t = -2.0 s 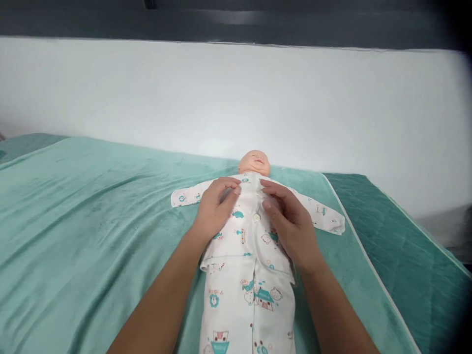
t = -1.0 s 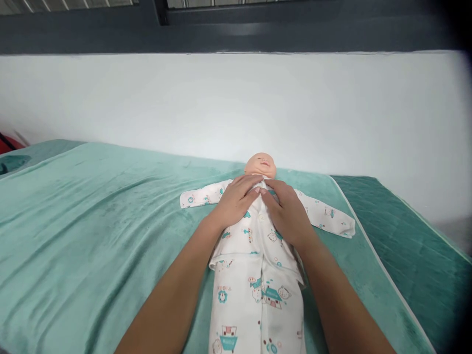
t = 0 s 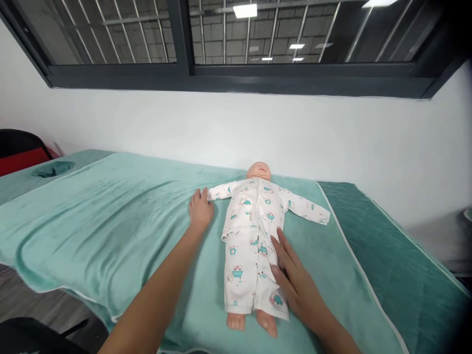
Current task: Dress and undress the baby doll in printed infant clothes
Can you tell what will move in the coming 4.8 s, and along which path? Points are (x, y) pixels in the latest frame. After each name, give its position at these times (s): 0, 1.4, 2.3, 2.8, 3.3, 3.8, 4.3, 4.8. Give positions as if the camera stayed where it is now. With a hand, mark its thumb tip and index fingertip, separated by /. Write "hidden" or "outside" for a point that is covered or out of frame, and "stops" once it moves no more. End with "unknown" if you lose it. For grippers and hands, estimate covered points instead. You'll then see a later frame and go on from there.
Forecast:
left hand: (208, 203)/(206, 189) (196, 196)/(200, 187) (196, 197)/(201, 188) (200, 203)/(197, 192) (220, 253)/(222, 237) (224, 239)/(227, 237) (222, 240)/(224, 240) (214, 244)/(219, 232)
right hand: (275, 270)/(273, 240) (324, 206)/(327, 196) (330, 210)/(330, 204) (331, 216)/(331, 209) (312, 248)/(310, 232) (268, 237)/(264, 220) (259, 222)/(255, 215) (263, 267)/(254, 258)

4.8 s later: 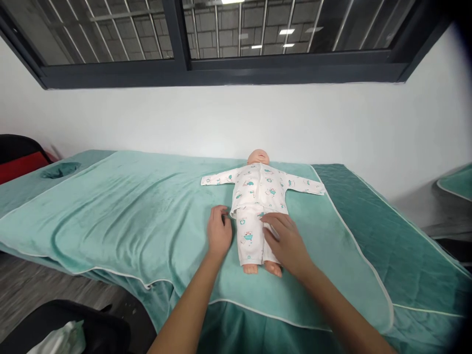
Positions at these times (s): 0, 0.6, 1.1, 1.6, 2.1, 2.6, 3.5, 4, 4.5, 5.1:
white printed baby romper: (255, 234) (255, 234) (262, 232) (261, 232) (262, 234) (262, 225) (261, 229) stops
left hand: (224, 219)/(228, 209) (225, 219)/(229, 212) (226, 218)/(231, 212) (239, 269)/(238, 252) (236, 271)/(238, 259) (277, 259)/(279, 257) (267, 264)/(273, 263) (260, 270)/(266, 268) (248, 270)/(248, 260) (249, 272)/(248, 268)
right hand: (268, 229)/(261, 223) (264, 262)/(257, 265) (290, 269)/(285, 252) (285, 262)/(284, 265) (286, 266)/(286, 262) (289, 267)/(288, 271) (284, 275)/(287, 282) (291, 271)/(289, 268) (296, 260)/(291, 258) (293, 265)/(288, 261)

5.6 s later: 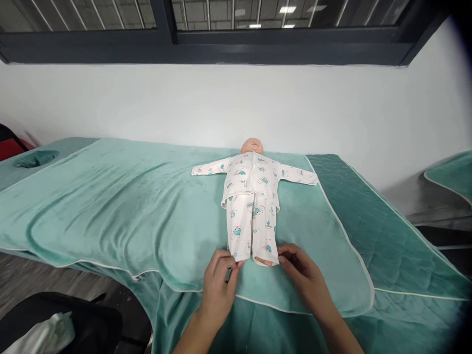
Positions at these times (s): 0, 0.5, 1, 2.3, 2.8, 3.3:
crumpled cream baby garment: (44, 334) (44, 334) (44, 334) (44, 334) outside outside
left hand: (236, 264)/(235, 271) (212, 219)/(211, 217) (233, 182)/(234, 179) (79, 333)/(75, 317) unknown
right hand: (281, 256)/(276, 253) (298, 237)/(296, 224) (272, 180)/(271, 181) unknown

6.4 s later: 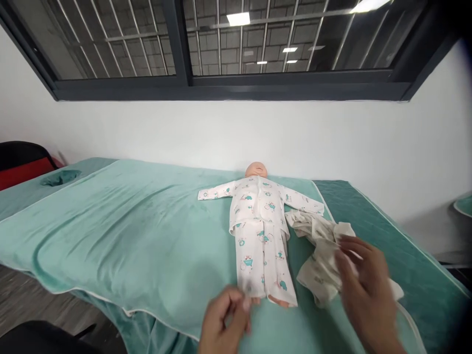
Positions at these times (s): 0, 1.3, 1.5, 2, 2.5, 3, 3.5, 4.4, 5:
left hand: (247, 297)/(244, 323) (254, 176)/(259, 175) (253, 176)/(259, 175) (253, 177)/(260, 175) (253, 178)/(261, 175) (255, 179)/(259, 180) (255, 187)/(259, 184) stops
right hand: (337, 254)/(339, 245) (262, 181)/(258, 177) (261, 181)/(258, 177) (260, 181)/(255, 178) (260, 181)/(258, 179) (263, 183)/(263, 186) (263, 190)/(260, 189) (263, 190)/(258, 188) (261, 191)/(255, 188)

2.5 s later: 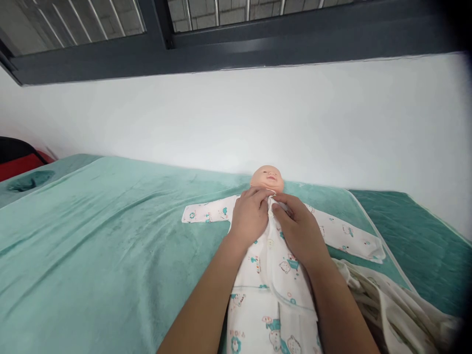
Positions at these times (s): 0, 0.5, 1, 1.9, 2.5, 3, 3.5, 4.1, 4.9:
left hand: (264, 198)/(278, 193) (267, 202)/(273, 203) (268, 220)/(275, 212) (270, 218)/(275, 217) (269, 219)/(270, 217) (269, 221)/(279, 218) (273, 241)/(273, 245) (275, 250)/(271, 252) (277, 251)/(276, 246)
right hand: (277, 205)/(272, 199) (282, 214)/(282, 216) (283, 228)/(277, 223) (282, 229)/(274, 222) (278, 230)/(268, 220) (284, 228)/(279, 224) (283, 234)/(283, 237) (279, 244)/(278, 248) (270, 249)/(279, 249)

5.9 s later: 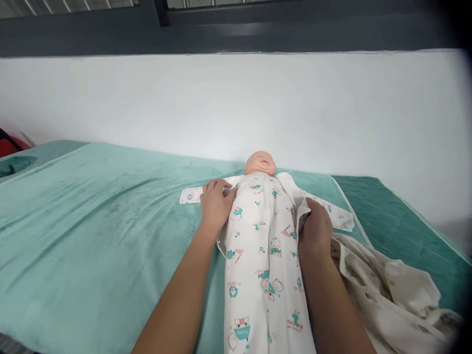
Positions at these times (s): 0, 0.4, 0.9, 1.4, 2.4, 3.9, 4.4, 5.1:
white printed baby jacket: (293, 197) (304, 218) (298, 220) (301, 207) (219, 222) (225, 221) (223, 230) (223, 230)
white printed baby romper: (265, 265) (265, 265) (265, 265) (265, 265) (261, 244) (276, 239) (275, 245) (265, 247)
baby doll: (263, 231) (263, 231) (263, 231) (263, 231) (260, 224) (277, 217) (273, 223) (264, 227)
left hand: (234, 189)/(232, 188) (226, 187)/(228, 187) (212, 184)/(214, 185) (216, 184)/(221, 178) (220, 187)/(225, 178) (205, 189)/(213, 184) (214, 193)/(219, 182) (219, 189)/(221, 181)
right hand: (309, 198)/(305, 201) (333, 212)/(331, 213) (285, 185)/(292, 183) (310, 184)/(307, 182) (284, 190)/(275, 175) (246, 176)/(242, 177) (231, 187)/(226, 185) (300, 202)/(299, 192)

